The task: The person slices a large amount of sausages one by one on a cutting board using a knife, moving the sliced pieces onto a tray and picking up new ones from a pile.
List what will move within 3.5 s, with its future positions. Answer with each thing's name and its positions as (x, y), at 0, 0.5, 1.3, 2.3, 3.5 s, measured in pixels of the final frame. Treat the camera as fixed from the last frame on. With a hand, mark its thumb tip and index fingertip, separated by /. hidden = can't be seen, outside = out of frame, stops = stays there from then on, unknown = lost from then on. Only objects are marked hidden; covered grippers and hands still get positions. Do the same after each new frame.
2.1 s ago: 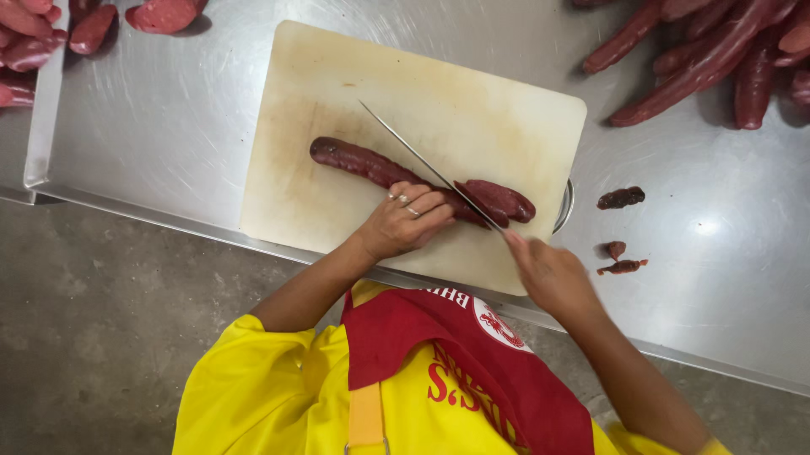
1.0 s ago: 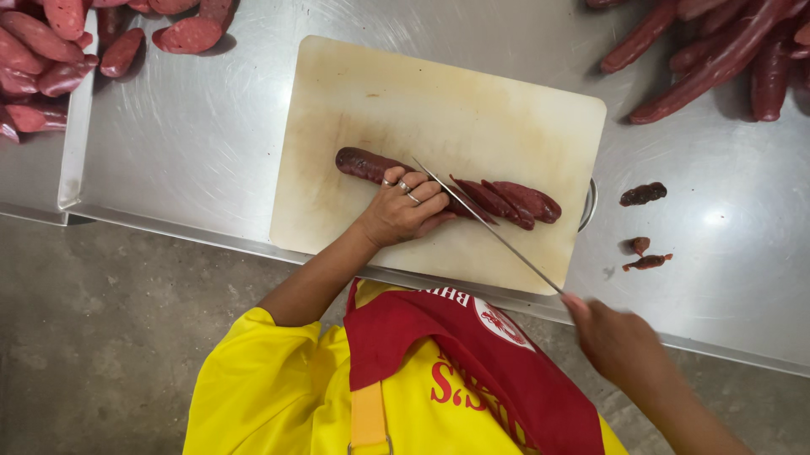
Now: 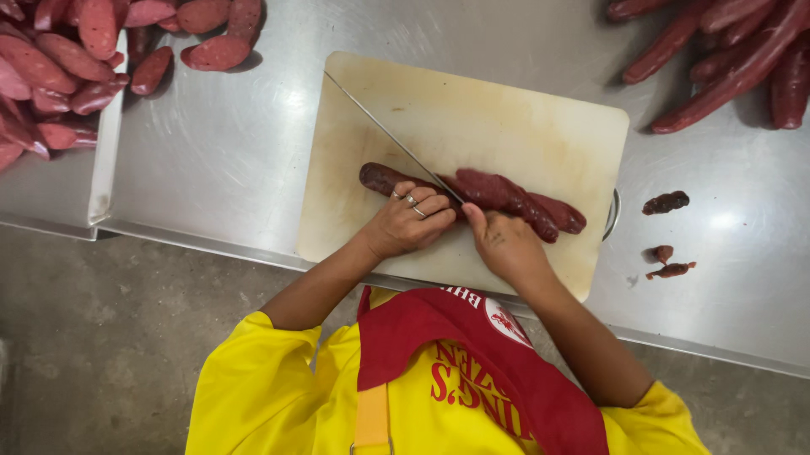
long kitchen knife: (415, 158) (484, 231) (444, 204) (509, 266) (362, 154)
left hand: (445, 221)/(450, 217) (448, 216)/(440, 205) (428, 215)/(423, 204) (411, 203)/(406, 187) (395, 202)/(389, 190)
right hand: (477, 216)/(489, 235) (543, 300)/(541, 281) (501, 257)/(512, 283) (568, 324)/(589, 349) (420, 198)/(443, 223)

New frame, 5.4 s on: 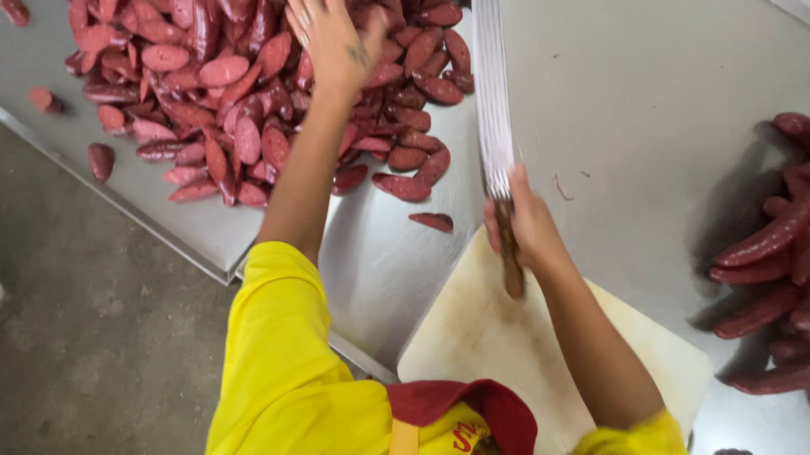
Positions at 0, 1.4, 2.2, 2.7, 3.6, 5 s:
long kitchen knife: (495, 133) outside outside (628, 445) outside (548, 356)
dark red sausage: hidden outside outside (550, 367) (536, 350) (530, 347)
left hand: (391, 33)/outside outside outside (562, 411)/(571, 371) (582, 419)/(581, 402) (566, 408)/(574, 401)
right hand: (522, 164)/(491, 212) outside outside outside outside (589, 436)/outside

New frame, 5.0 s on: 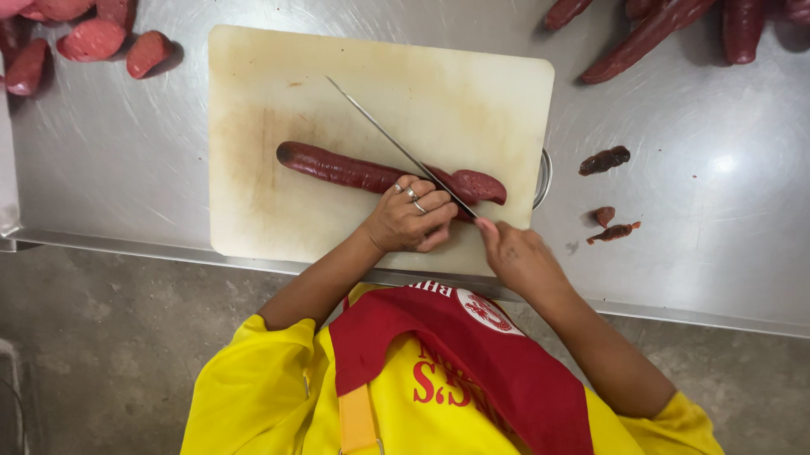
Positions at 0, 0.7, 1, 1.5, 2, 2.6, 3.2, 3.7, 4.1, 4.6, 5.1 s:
long kitchen knife: (424, 168) (522, 259) (403, 149) (483, 224) (508, 247) (441, 185) (384, 143) (441, 195) (422, 183) (340, 120) (428, 205)
dark red sausage: (386, 179) (389, 175) (394, 177) (400, 176) (407, 177) (414, 178) (423, 172) (430, 170) (432, 170) (430, 162) (436, 165)
left hand: (450, 218)/(452, 209) (447, 213)/(442, 201) (441, 216)/(438, 205) (441, 210)/(434, 199) (423, 201)/(418, 193) (399, 195)/(396, 187) (397, 195)/(397, 185) (393, 189)/(389, 178) (375, 186)/(374, 174) (372, 184)/(371, 171) (367, 178)/(362, 163)
right hand: (488, 226)/(498, 243) (584, 317)/(594, 331) (470, 212)/(482, 227) (546, 284)/(552, 277) (584, 309)/(584, 299) (510, 245)/(505, 235) (449, 201)/(463, 226) (495, 254)/(506, 246) (494, 247)/(488, 235) (408, 183)/(425, 206) (476, 256)/(494, 269)

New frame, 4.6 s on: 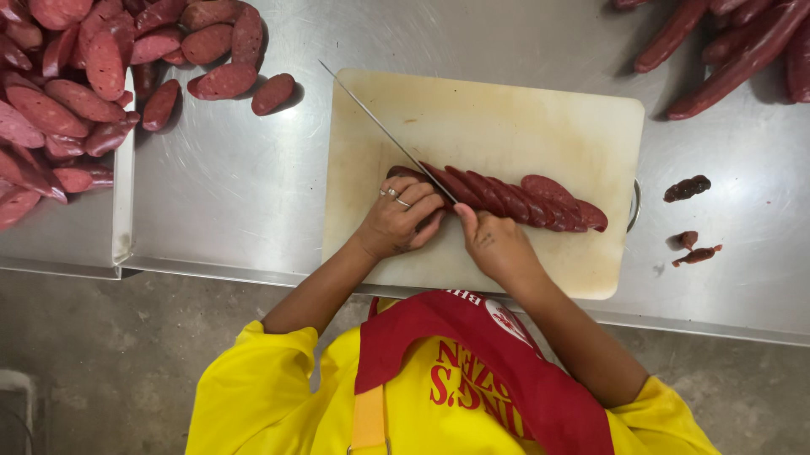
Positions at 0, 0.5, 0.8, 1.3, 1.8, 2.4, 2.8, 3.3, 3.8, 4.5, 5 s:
long kitchen knife: (408, 153) (483, 237) (400, 153) (486, 248) (382, 145) (591, 249) (541, 281) (446, 206) outside (609, 206) (687, 245)
dark red sausage: (496, 197) (503, 200) (505, 198) (503, 202) (506, 198) (485, 190) (498, 211) (380, 124) hidden hidden hidden
left hand: (437, 214)/(440, 201) (432, 207)/(432, 193) (428, 206)/(431, 192) (418, 199)/(415, 185) (419, 196)/(415, 183) (408, 166)/(408, 155) (487, 182)/(453, 152) (419, 132)/(337, 86) unknown
right hand: (468, 215)/(480, 239) (531, 291)/(547, 306) (459, 210)/(475, 234) (545, 304)/(549, 320) (436, 194)/(453, 222) (614, 286)/(594, 330) (576, 295)/(560, 341) (471, 202)/(473, 254) outside/(236, 27) (618, 274)/(566, 289) (686, 307)/(623, 313)

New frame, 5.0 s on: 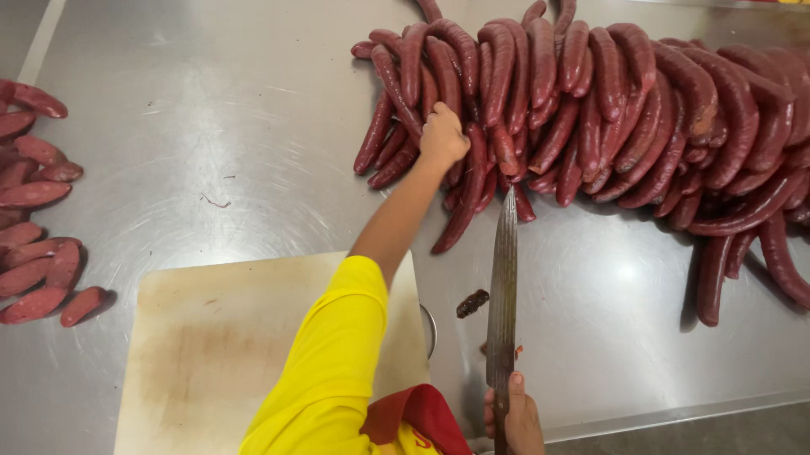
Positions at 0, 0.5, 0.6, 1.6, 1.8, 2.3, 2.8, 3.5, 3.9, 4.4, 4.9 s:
long kitchen knife: (501, 322) (473, 307) (445, 318) (415, 383) (338, 357) (386, 376) (291, 341) (411, 394) (270, 335) (386, 387) (288, 347)
dark red sausage: (448, 101) (350, 337) (323, 368) (230, 350) (230, 351) (221, 352) (217, 356) (212, 357) (215, 358) (218, 356) (223, 362)
left hand: (462, 136)/(440, 112) (344, 339)/(344, 322) (315, 374)/(309, 356) (316, 370)/(304, 362) (316, 371)/(305, 364) (315, 370)/(300, 362) (310, 371)/(298, 361) (287, 369)/(264, 362) (277, 372)/(262, 365) (275, 370)/(260, 363) (261, 374)/(244, 367)
right hand: (523, 375)/(489, 400) (501, 384)/(472, 409) (484, 387)/(464, 413) (470, 408)/(502, 424) (394, 387)/(417, 391) (441, 403)/(466, 420) (345, 369)/(368, 378) (466, 426)/(490, 430) (337, 361)/(359, 372) (434, 412)/(462, 425) (347, 375)/(363, 375)

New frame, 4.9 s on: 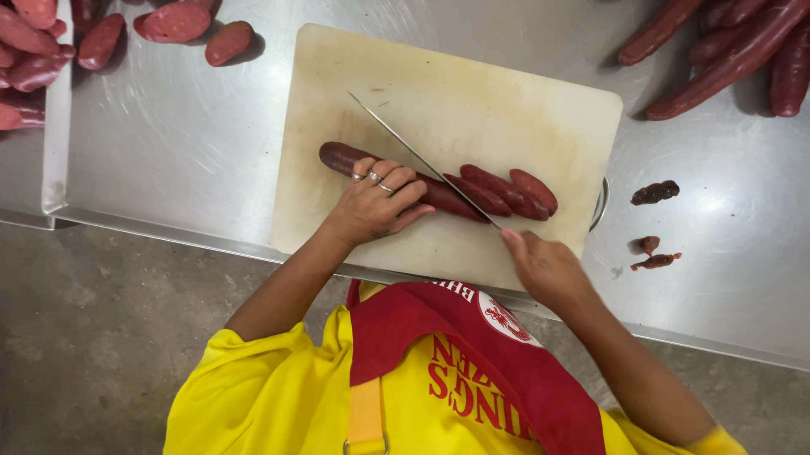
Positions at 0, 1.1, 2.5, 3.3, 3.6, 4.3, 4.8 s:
long kitchen knife: (447, 181) (507, 250) (401, 155) (397, 163) (481, 260) (464, 234) (536, 225)
dark red sausage: (435, 192) (445, 185) (454, 174) (462, 175) (461, 176) (462, 166) (492, 149)
left hand: (432, 207)/(422, 194) (426, 198)/(418, 184) (390, 189)/(391, 174) (381, 185)/(373, 171) (376, 186)/(370, 171) (368, 166)/(348, 150) (485, 125)/(457, 86)
right hand: (510, 241)/(519, 245) (568, 308)/(586, 327) (468, 212)/(477, 223) (462, 230)/(460, 211) (535, 318)/(548, 330) (523, 262)/(531, 306) (577, 258)/(552, 295)

